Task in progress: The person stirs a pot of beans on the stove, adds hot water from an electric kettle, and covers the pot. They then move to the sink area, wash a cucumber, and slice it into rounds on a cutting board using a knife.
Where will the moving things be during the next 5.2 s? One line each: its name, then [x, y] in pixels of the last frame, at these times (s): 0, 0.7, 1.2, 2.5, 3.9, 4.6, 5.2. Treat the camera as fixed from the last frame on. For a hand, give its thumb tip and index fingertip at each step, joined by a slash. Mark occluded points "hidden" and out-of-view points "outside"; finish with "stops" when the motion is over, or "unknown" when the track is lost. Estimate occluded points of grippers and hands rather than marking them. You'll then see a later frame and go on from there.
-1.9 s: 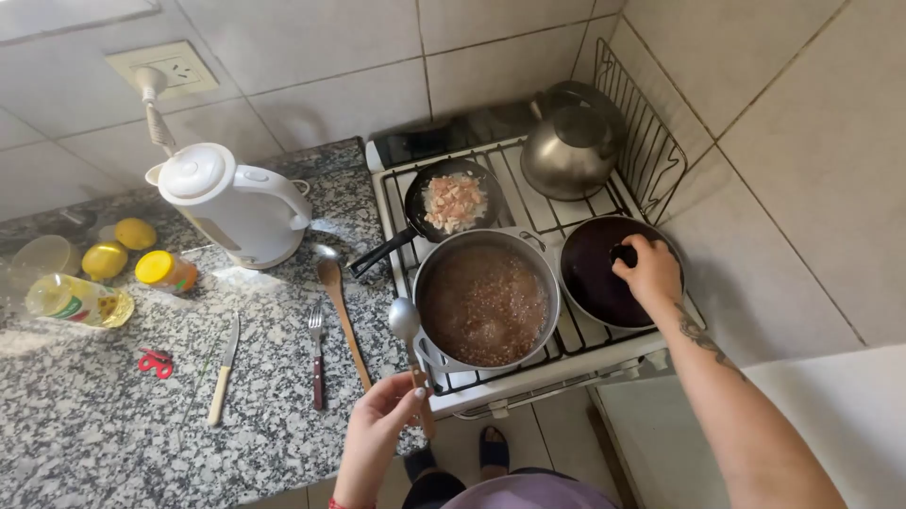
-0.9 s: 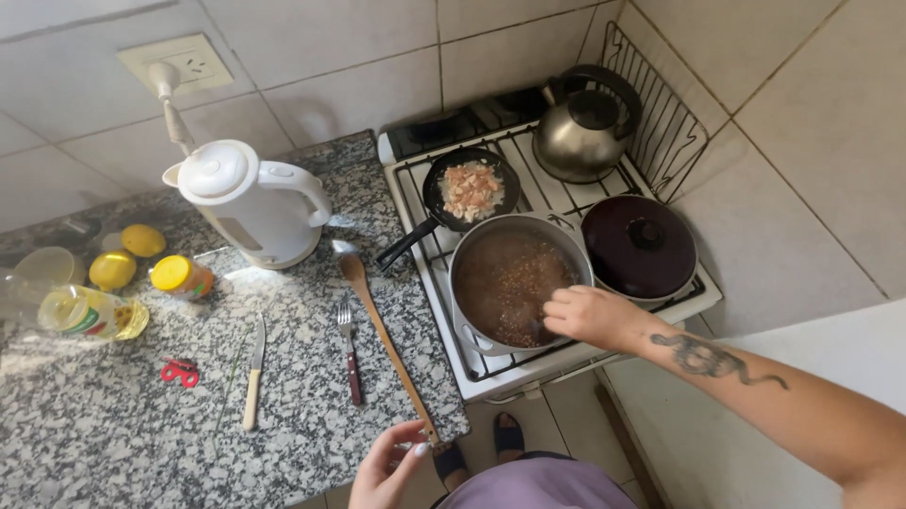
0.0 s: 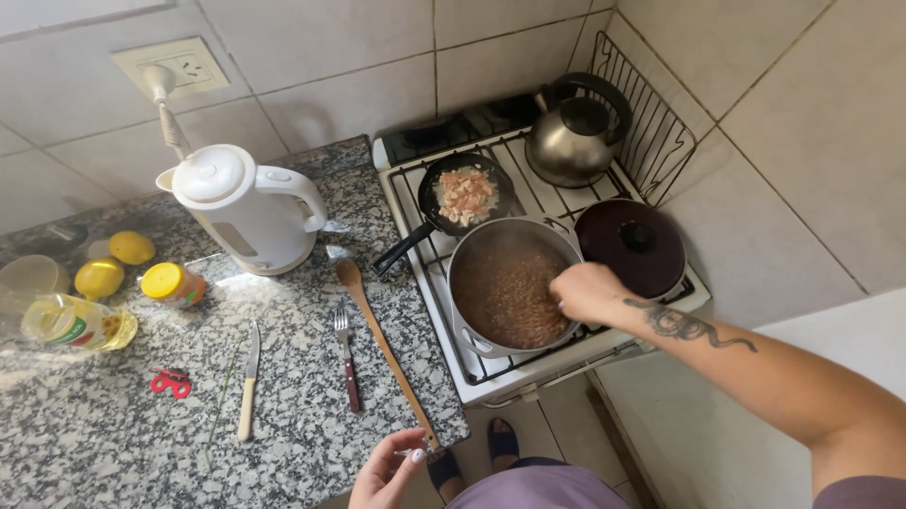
metal spoon with wooden handle: hidden hidden [534, 235] [543, 275] [583, 321] [577, 319] [553, 331]
left hand: [421, 451]/[425, 434] [427, 446]/[433, 432] [427, 454]/[433, 437] [437, 445]/[443, 434] [520, 351]/[514, 335] [525, 347]/[528, 348] [571, 418]/[560, 434]
right hand: [571, 300]/[565, 305] [584, 289]/[564, 285] [556, 246]/[551, 245] [568, 263]/[554, 266] [635, 300]/[611, 305] [623, 300]/[599, 303] [611, 306]/[591, 310]

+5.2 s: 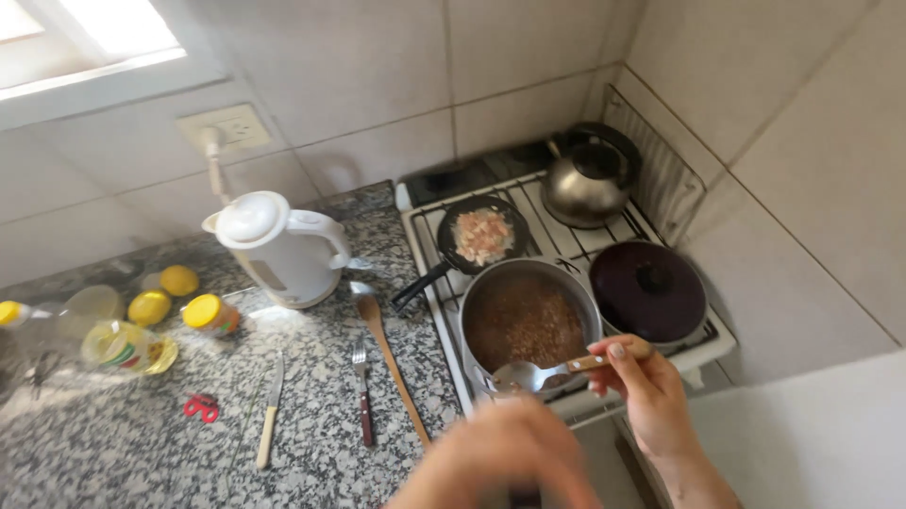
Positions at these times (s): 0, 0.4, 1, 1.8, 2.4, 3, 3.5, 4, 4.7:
metal spoon with wooden handle: [558, 370] [564, 355] [526, 368] [517, 349] [551, 332] [605, 359] [504, 399] [401, 356] [406, 373]
left hand: [561, 457]/[549, 474] [605, 478]/[594, 482] [445, 419]/[450, 415] [430, 440]/[429, 441] [424, 444]/[423, 444] [437, 436]/[441, 433] [417, 445]/[419, 445] [330, 427]/[332, 410] [275, 440]/[279, 450]
right hand: [615, 348]/[596, 351] [619, 341]/[599, 343] [538, 366]/[529, 357] [523, 349]/[517, 346] [551, 329]/[551, 327] [621, 373]/[615, 357] [507, 438]/[494, 419] [367, 388]/[374, 367] [308, 242]/[325, 221]

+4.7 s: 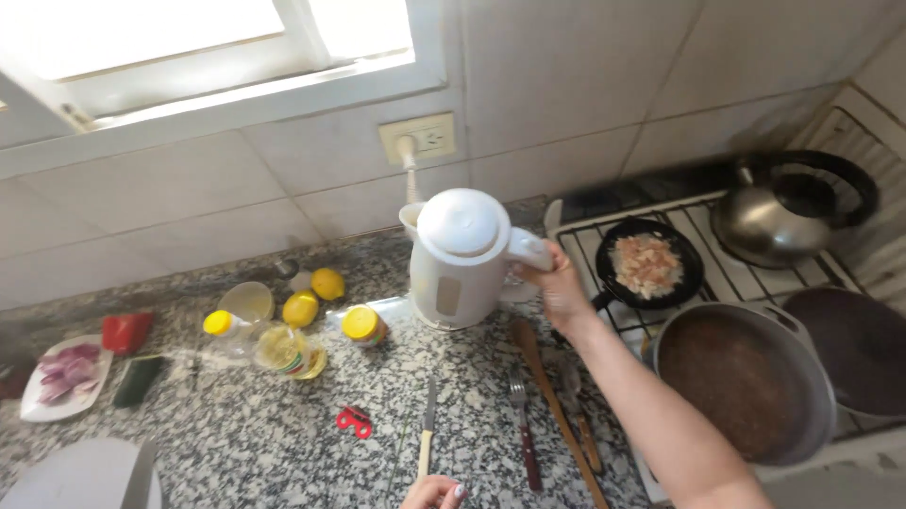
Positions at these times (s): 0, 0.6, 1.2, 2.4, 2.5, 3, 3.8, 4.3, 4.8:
white electric kettle: [462, 260] outside outside outside outside outside [456, 278] [445, 272] [442, 269]
left hand: [464, 482]/[466, 491] [573, 462]/[572, 475] [577, 478]/[574, 489] [574, 492]/[569, 503] [575, 491]/[571, 502] [582, 486]/[577, 496] [447, 487]/[445, 495] [454, 462]/[452, 469] [549, 474]/[548, 480]
right hand: [515, 272]/[531, 250] outside outside outside outside outside [498, 285]/[513, 273] [490, 288]/[508, 255] [881, 337]/[895, 314]

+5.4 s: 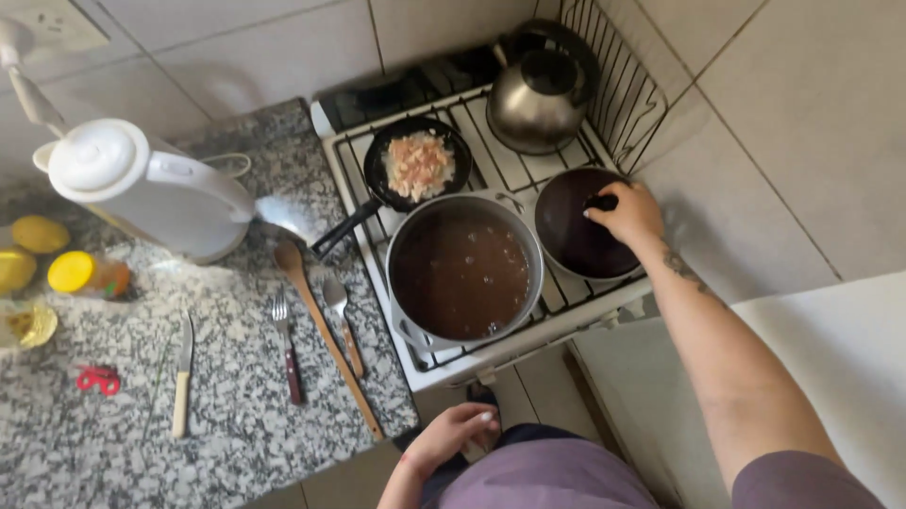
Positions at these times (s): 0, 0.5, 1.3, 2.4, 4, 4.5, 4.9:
dark purple pot lid: [592, 222] [602, 227] [457, 274] hidden hidden hidden hidden
left hand: [486, 415]/[492, 411] [492, 384]/[496, 385] [386, 456]/[392, 450] unknown
right hand: [587, 214]/[601, 196] [606, 218]/[608, 192] [449, 271]/[444, 245] outside outside outside unknown

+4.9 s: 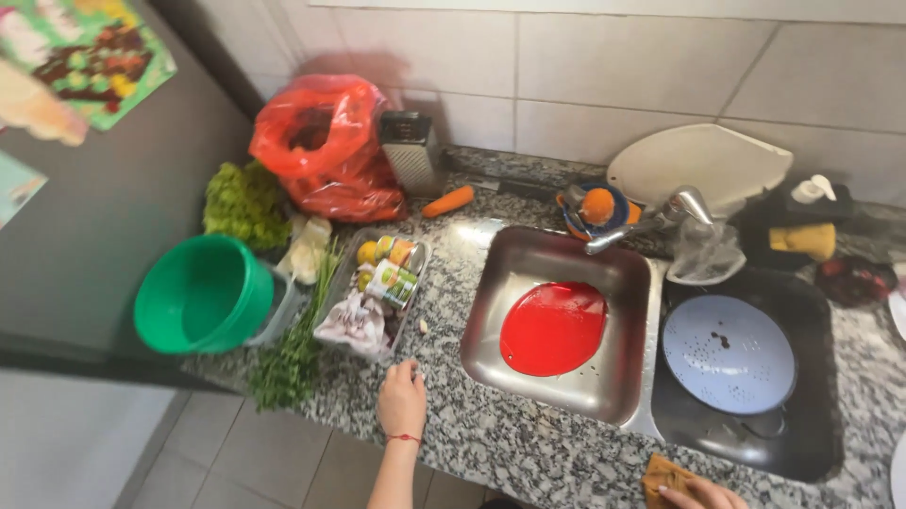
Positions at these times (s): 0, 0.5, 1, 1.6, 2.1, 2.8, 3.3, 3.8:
orange cleaning cloth: [668, 482] [668, 482] [668, 482] [668, 482] [661, 486] [601, 447] [563, 443] [537, 440]
left hand: [418, 377]/[417, 368] [479, 352]/[489, 337] [452, 372]/[459, 372] [471, 375]/[477, 374] [481, 381]/[488, 378] outside/[587, 434] unknown

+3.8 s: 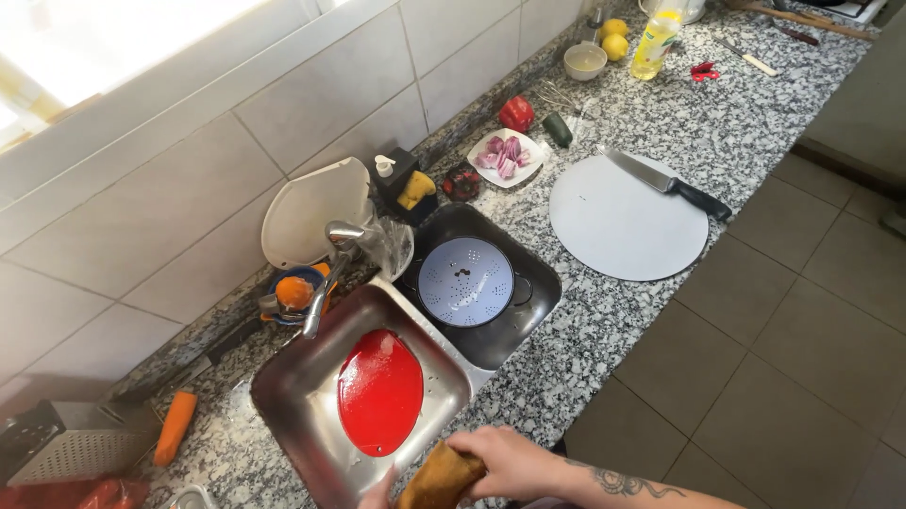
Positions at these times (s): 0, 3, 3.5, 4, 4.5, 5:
orange cleaning cloth: [439, 478] hidden hidden [420, 482] stops
right hand: [460, 504]/[449, 460] [800, 62]/[794, 63] [747, 63]/[746, 69] [736, 92]/[734, 95] [800, 351]/[808, 349] [660, 457]/[661, 455]

